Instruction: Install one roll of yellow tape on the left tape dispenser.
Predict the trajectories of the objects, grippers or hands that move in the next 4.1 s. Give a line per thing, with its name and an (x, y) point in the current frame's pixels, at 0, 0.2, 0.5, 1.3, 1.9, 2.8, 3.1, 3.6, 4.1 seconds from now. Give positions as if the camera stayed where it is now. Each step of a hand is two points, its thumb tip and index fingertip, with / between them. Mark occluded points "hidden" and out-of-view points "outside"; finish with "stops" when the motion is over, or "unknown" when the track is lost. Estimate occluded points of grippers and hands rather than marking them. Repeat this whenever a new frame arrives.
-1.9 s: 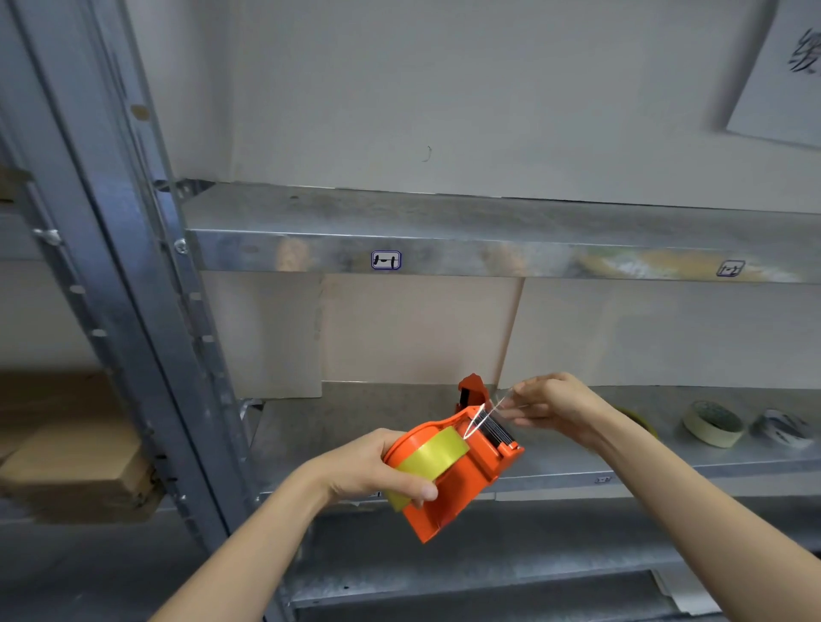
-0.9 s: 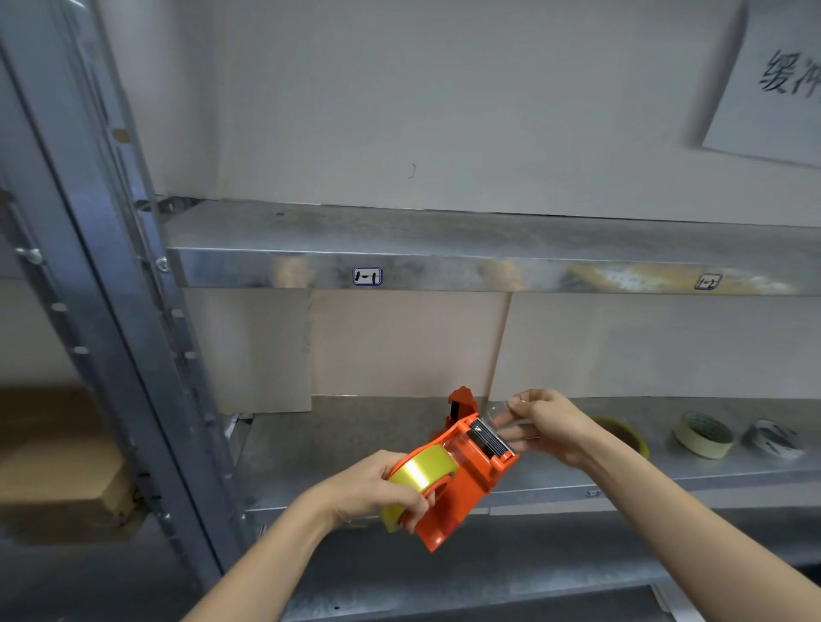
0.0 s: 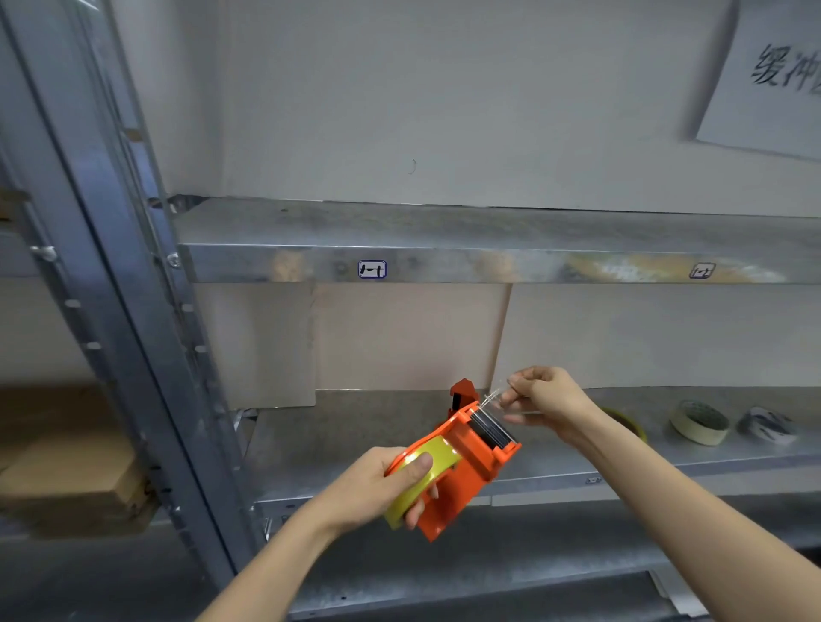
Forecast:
orange tape dispenser: (459, 466) (458, 459) (456, 450) (445, 442) (438, 438) (417, 440) (389, 432) (353, 456) (348, 453)
yellow tape roll: (422, 477) (418, 467) (413, 458) (407, 445) (389, 444) (377, 446) (356, 435) (331, 444) (334, 436)
left hand: (439, 454)/(438, 491) (426, 435)/(433, 477) (404, 405)/(427, 461) (386, 384)/(426, 448) (361, 393)/(387, 454) (332, 390)/(379, 447) (315, 378)/(370, 424) (311, 390)/(347, 436) (323, 383)/(350, 432)
right hand: (511, 379)/(508, 382) (500, 394)/(495, 396) (476, 416)/(483, 419) (461, 410)/(463, 405) (494, 390)/(469, 382) (466, 375)/(434, 396) (446, 371)/(402, 401) (362, 424)/(359, 442) (352, 427)/(370, 426)

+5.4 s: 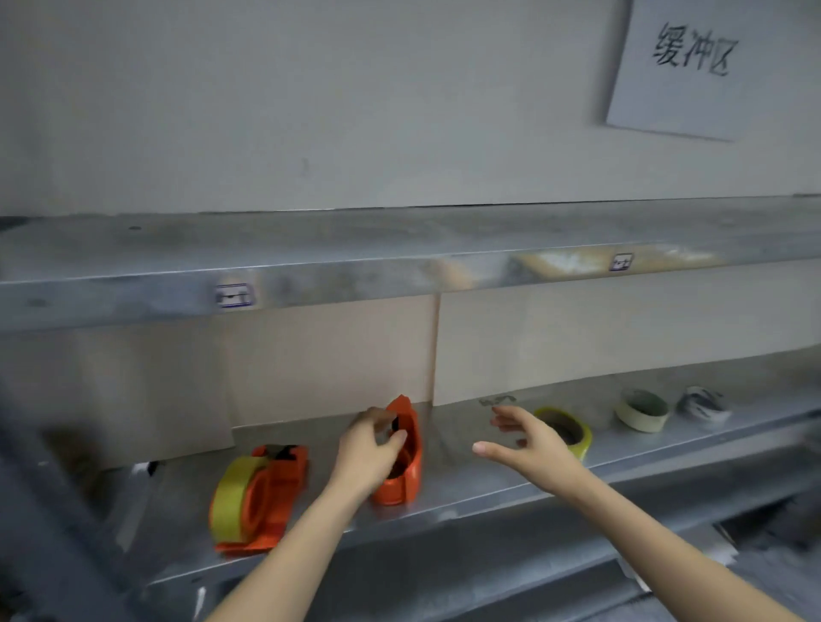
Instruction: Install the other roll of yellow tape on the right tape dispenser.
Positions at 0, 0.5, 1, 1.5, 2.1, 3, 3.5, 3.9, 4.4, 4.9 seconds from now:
orange tape dispenser: (400, 457) (400, 457) (400, 457) (400, 457) (400, 457) (400, 457) (400, 457) (400, 457) (400, 456) (451, 427)
yellow tape roll: (563, 433) (559, 437) (555, 437) (567, 379) (515, 385) (412, 494) (433, 450) (460, 426) (491, 425) (500, 420)
left hand: (403, 433)/(394, 419) (565, 440)/(545, 413) (564, 454)/(556, 440) (571, 398)/(575, 382) (529, 424)/(510, 401) (398, 500)/(411, 505) (433, 475)/(433, 472) (439, 474)/(427, 439) (404, 507)/(386, 452) (451, 442)/(432, 406)
right hand: (472, 449)/(490, 408) (608, 438)/(594, 413) (580, 442)/(565, 415) (600, 353)/(596, 337) (552, 346)/(546, 342) (435, 421)/(443, 424) (448, 392)/(450, 396) (474, 373)/(473, 377) (501, 368)/(502, 371) (509, 356)/(512, 358)

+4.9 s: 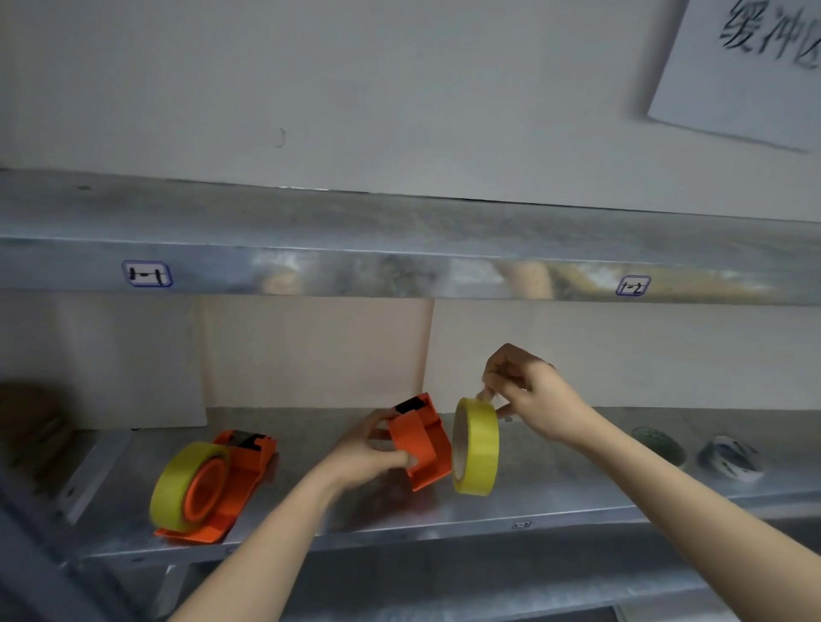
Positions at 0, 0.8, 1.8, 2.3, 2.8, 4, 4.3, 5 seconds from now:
orange tape dispenser: (421, 444) (441, 442) (459, 495) (461, 504) (466, 520) (465, 504) (496, 530) (529, 601)
yellow tape roll: (475, 446) (468, 420) (447, 453) (450, 466) (454, 474) (478, 452) (507, 462) (504, 488)
left hand: (416, 462)/(404, 418) (456, 423)/(451, 382) (468, 457)/(452, 410) (460, 463)/(463, 429) (481, 441)/(475, 423) (502, 460)/(503, 431) (539, 498)/(549, 455) (540, 568)/(548, 489)
right hand: (491, 377)/(491, 381) (494, 349)/(494, 355) (473, 371)/(471, 378) (478, 395)/(480, 398) (488, 399)/(489, 403) (540, 398)/(544, 404) (574, 407)/(579, 415) (601, 407)/(603, 416)

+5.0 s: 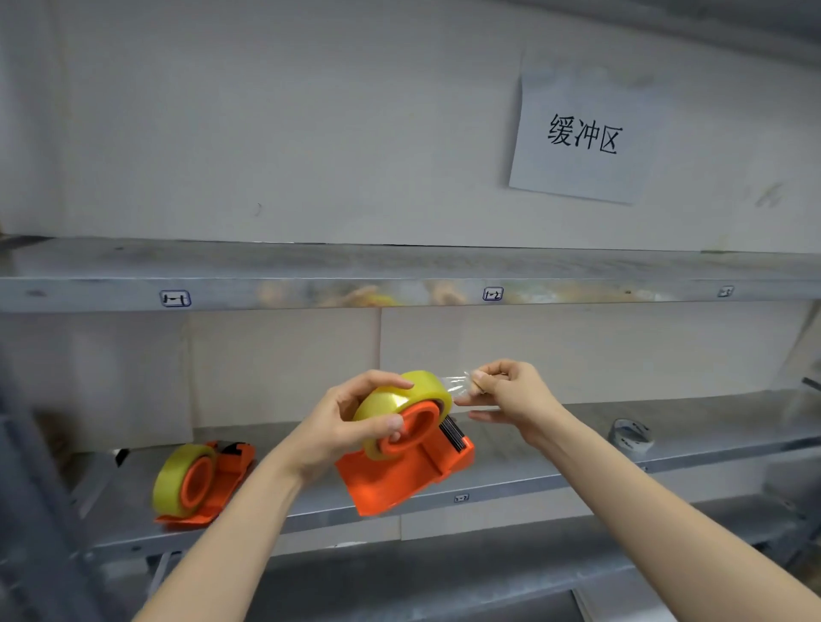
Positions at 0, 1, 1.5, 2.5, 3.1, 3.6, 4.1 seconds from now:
orange tape dispenser: (408, 459) (363, 419) (375, 407) (386, 410) (383, 411) stops
yellow tape roll: (404, 414) (330, 410) (350, 422) (358, 428) (359, 424) (358, 432) (359, 433)
left hand: (405, 428)/(413, 393) (313, 441)/(341, 400) (344, 461)/(362, 439) (355, 463)/(368, 450) (358, 452)/(369, 440) (356, 463)/(367, 450) (359, 466)/(368, 448)
right hand: (476, 371)/(476, 376) (417, 349)/(413, 350) (424, 357)/(419, 359) (432, 366)/(428, 366) (437, 367)/(435, 369) (432, 380)/(430, 377) (432, 378)/(432, 380)

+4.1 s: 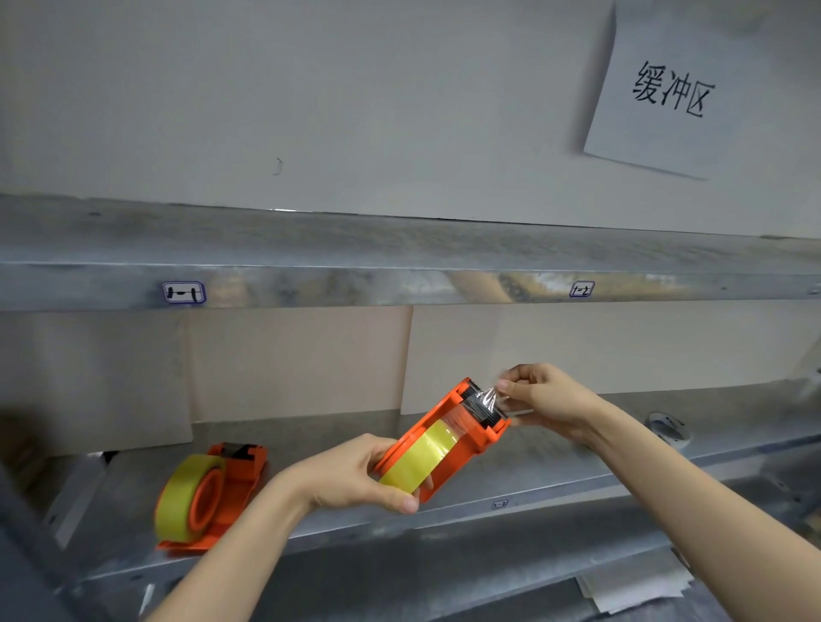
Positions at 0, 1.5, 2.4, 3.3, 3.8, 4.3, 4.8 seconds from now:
orange tape dispenser: (445, 439) (435, 429) (449, 429) (414, 449) (396, 446) (370, 436) (384, 452)
yellow tape roll: (419, 459) (418, 451) (443, 465) (416, 475) (429, 478) (439, 456) (473, 451)
left hand: (424, 504)/(432, 479) (430, 487)/(424, 466) (461, 510)/(436, 492) (431, 504)/(417, 474) (419, 500)/(415, 461) (428, 482)/(399, 455) (401, 441)/(383, 421)
right hand: (493, 384)/(494, 387) (495, 365)/(493, 368) (504, 376)/(496, 373) (491, 363)/(489, 366) (487, 355)/(479, 345) (505, 358)/(485, 344) (510, 359)/(491, 354)

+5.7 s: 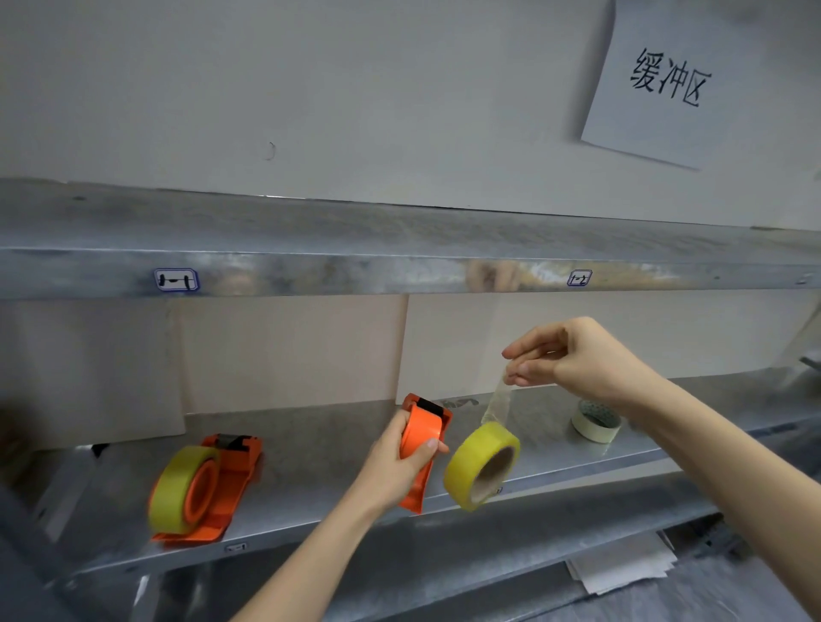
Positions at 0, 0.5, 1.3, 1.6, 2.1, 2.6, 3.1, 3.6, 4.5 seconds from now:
orange tape dispenser: (422, 446) (441, 468) (455, 485) (463, 467) (470, 457) (476, 452) (467, 456) (470, 458) (416, 536)
yellow tape roll: (482, 467) (464, 459) (452, 459) (450, 455) (449, 448) (466, 448) (458, 458) (437, 455) (402, 550)
left hand: (441, 438)/(432, 423) (453, 454)/(454, 453) (481, 492)/(471, 455) (472, 487)/(462, 455) (472, 496)/(457, 455) (493, 497)/(479, 445) (479, 503)/(463, 460) (462, 488)/(462, 428) (427, 560)/(410, 537)
right hand: (525, 374)/(509, 364) (499, 368)/(489, 364) (514, 355)/(515, 361) (518, 374)/(517, 380) (512, 390)/(512, 396) (514, 388)/(512, 394) (529, 367)/(528, 363) (500, 359)/(498, 359) (444, 480)/(455, 475)

